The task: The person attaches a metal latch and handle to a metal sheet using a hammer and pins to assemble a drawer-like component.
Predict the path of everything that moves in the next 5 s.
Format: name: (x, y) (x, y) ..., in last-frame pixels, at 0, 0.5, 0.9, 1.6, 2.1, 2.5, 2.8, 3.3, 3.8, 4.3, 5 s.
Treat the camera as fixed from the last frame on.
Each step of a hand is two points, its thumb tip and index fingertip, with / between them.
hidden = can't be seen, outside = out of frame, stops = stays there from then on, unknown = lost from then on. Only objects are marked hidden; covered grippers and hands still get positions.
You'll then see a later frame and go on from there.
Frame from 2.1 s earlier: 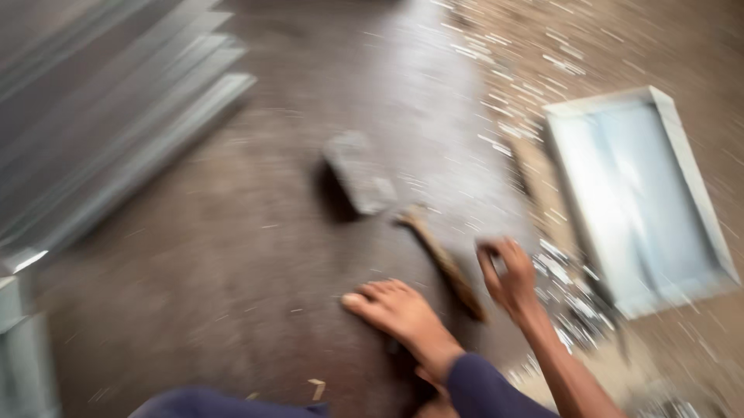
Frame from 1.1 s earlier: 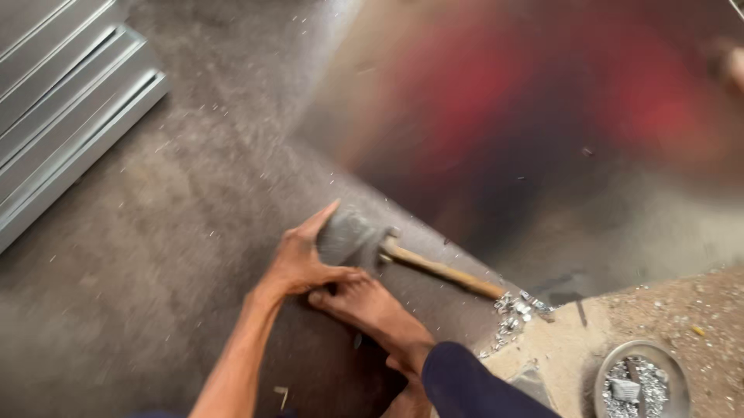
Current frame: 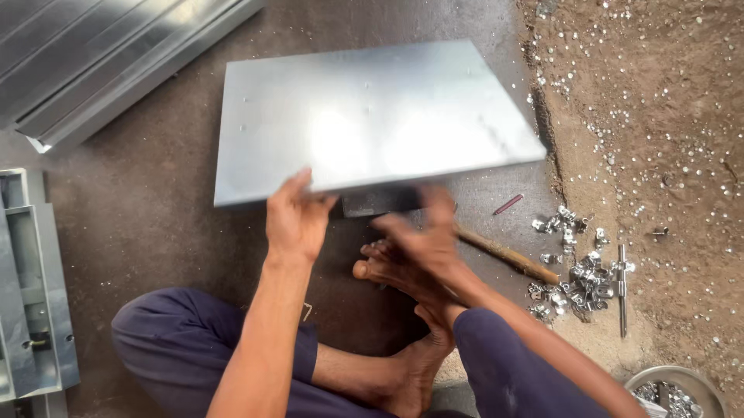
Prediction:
rectangular sheet metal panel: (372, 122) (360, 145) (367, 142) stops
wooden-handled hammer: (502, 252) (502, 252) (502, 252) (502, 252) (502, 252) (502, 252) (505, 253) (535, 310) (537, 311) (523, 303) (507, 333)
small metal guide bracket: hidden hidden hidden hidden (624, 319) (599, 299) (510, 233) (519, 250) (517, 254) (511, 253) (505, 249)
left hand: (304, 180)/(306, 174) (331, 232)/(318, 206) (402, 250)/(398, 242) (528, 290)/(529, 287) (527, 285)/(526, 282) (549, 287)/(560, 268) (511, 244)/(511, 228) (514, 252)/(517, 242) (511, 258)/(514, 241) (508, 258)/(509, 238) (523, 255)/(517, 252)
right hand: (387, 218)/(408, 188) (476, 198)/(473, 211) (587, 273)/(591, 265) (611, 313)/(611, 303) (623, 313)/(622, 309) (604, 297)/(590, 300) (522, 261)/(535, 247) (539, 345)/(540, 333) (538, 338)/(552, 316) (533, 339)/(548, 317) (569, 259)/(585, 248)

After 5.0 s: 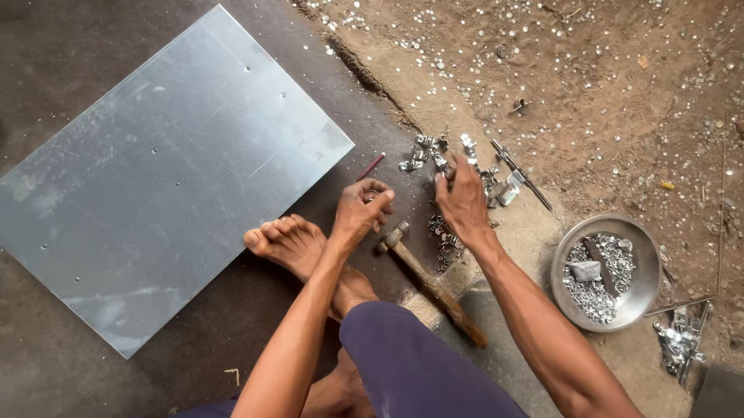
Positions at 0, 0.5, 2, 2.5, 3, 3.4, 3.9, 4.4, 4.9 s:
sliding latch bolt with hasp: (518, 178) (502, 159) (180, 222) (145, 225) (215, 302) (222, 316) (132, 280) (120, 262) (116, 290)
small metal guide bracket: (372, 196) (307, 193) (209, 244) (194, 242) (287, 296) (298, 310) (225, 211) (211, 200) (193, 228)
small metal guide bracket: hidden (298, 207) (204, 227) (204, 227) (225, 224) (227, 245) (222, 260) (208, 242) (227, 256)
small metal latch staple: hidden hidden (179, 239) (132, 248) (132, 248) (132, 248) (149, 245) hidden hidden
left hand: (387, 194)/(385, 191) (324, 195)/(313, 191) (180, 240)/(182, 226) (187, 246)/(190, 243) (223, 233)/(230, 223) (212, 252)/(228, 244) (157, 236)/(149, 230) (209, 308)/(200, 298) (217, 275)/(204, 267)
right hand: (432, 169)/(442, 148) (499, 166)/(513, 184) (272, 216)/(273, 215) (257, 224)/(261, 222) (288, 260)/(298, 270) (287, 272)/(311, 282) (251, 234)/(249, 246) (231, 230)/(230, 228) (240, 248)/(220, 242)

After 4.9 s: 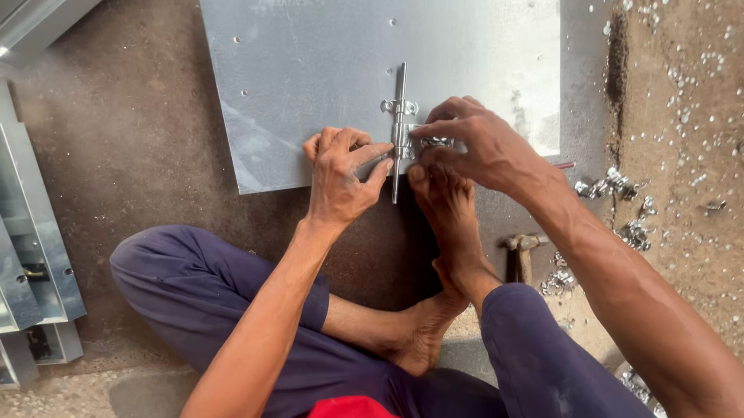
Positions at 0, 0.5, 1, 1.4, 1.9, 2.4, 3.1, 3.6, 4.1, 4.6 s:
red pencil: (561, 166) (561, 166) (561, 166) (561, 166) (561, 166) (524, 154) (418, 161) (396, 165) (416, 149) (410, 80)
small metal guide bracket: (400, 107) (388, 113) (399, 97) (402, 83) (373, 86) stops
left hand: (390, 167)/(388, 151) (385, 169)/(385, 154) (387, 91)/(372, 66) (393, 82)/(376, 58) (389, 151)/(370, 59) (391, 153)/(380, 69) (395, 152)/(385, 68) stops
right hand: (432, 161)/(416, 140) (433, 149)/(411, 115) (430, 154)/(416, 108) (430, 154)/(419, 103) (570, 171)/(570, 151) (515, 166)/(517, 152) (409, 167)/(409, 153) (395, 170)/(389, 156) (406, 140)/(402, 131) (409, 81)/(408, 80)

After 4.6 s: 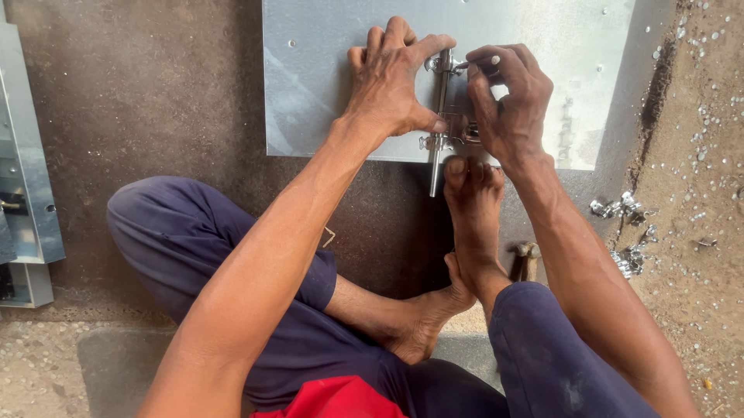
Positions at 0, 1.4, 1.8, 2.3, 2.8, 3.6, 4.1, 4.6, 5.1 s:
rectangular sheet metal panel: (444, 56) (444, 56) (444, 56) (444, 56) (444, 56) (444, 56) (444, 56) (423, 46) (464, 59)
sliding latch bolt with hasp: (442, 123) (441, 123) (429, 120) (429, 120) (429, 120) (429, 120) (433, 139) (353, 179) (353, 179)
red pencil: (479, 63) (505, 140) (531, 118) (538, 142) (501, 145) (518, 129) (539, 159) (551, 189) (682, 128)
small metal latch staple: hidden hidden (476, 130) (477, 128) (472, 124) (472, 128) (575, 216) stops
left hand: (442, 133)/(452, 44) (444, 125)/(440, 44) (394, 78)/(396, 88) (468, 147)/(467, 121) (464, 143)/(464, 123) (464, 144)/(464, 125) (420, 156)/(443, 116) (345, 111)/(352, 120) (381, 126)/(390, 139)
right hand: (478, 64)/(475, 61) (523, 136)/(504, 143) (525, 122)/(515, 120) (531, 144)/(525, 139) (484, 148)/(487, 134) (501, 142)/(505, 126) (502, 162)/(518, 147) (598, 153)/(590, 159) (643, 132)/(639, 154)

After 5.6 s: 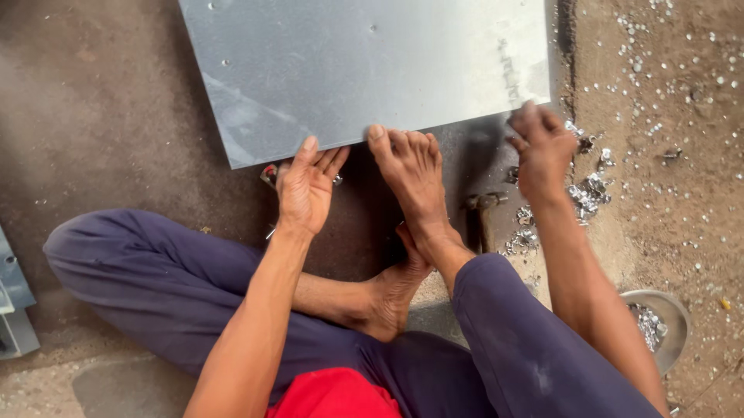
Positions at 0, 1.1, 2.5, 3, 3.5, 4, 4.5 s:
wooden-handled hammer: (486, 226) (486, 230) (452, 156) (511, 151) (490, 165) (468, 156) (529, 125)
steel punch: hidden (351, 90) (363, 96) (394, 95) (395, 82) (400, 101) (428, 62)
left hand: (308, 143)/(318, 134) (364, 105)/(364, 94) (376, 107)/(377, 91) (402, 107)/(400, 93) (407, 100)/(406, 89) (402, 105)/(407, 93) (434, 74)/(432, 63)
right hand: (528, 107)/(521, 116) (380, 167)/(368, 141) (501, 214)/(489, 189) (538, 226)/(526, 202) (529, 222)/(524, 198) (509, 215)/(503, 193) (545, 198)/(531, 201)

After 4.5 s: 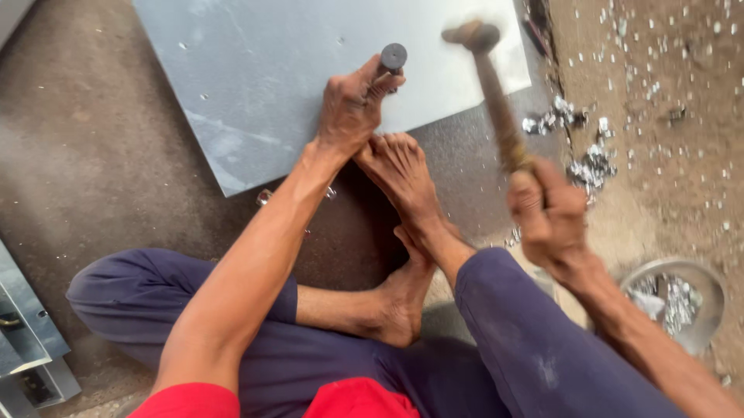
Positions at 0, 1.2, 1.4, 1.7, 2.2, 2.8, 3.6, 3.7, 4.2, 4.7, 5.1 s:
wooden-handled hammer: (498, 107) (647, 138) (492, 128) (489, 101) (558, 47) (391, 114) (453, 63) (458, 75) (625, 50) (443, 123) (458, 196)
steel punch: (393, 62) (404, 87) (401, 83) (388, 79) (184, 147) (284, 48) (322, 50) (333, 59) (352, 47) (307, 40) hidden
left hand: (400, 72)/(398, 63) (411, 100)/(404, 92) (403, 88)/(404, 79) (380, 86)/(384, 72) (204, 134)/(208, 127) (302, 56)/(305, 50) (330, 62)/(331, 59) (340, 69)/(339, 67) (364, 60)/(363, 55) (321, 44)/(326, 40) (335, 225)/(318, 204)
right hand: (520, 177)/(510, 182) (547, 191)/(528, 187) (524, 192)/(512, 191) (515, 162)/(507, 172) (515, 127)/(551, 119) (415, 170)/(422, 142) (448, 160)/(450, 146) (441, 162)/(442, 146) (526, 150)/(514, 149) (453, 178)/(458, 150) (385, 208)/(352, 165)

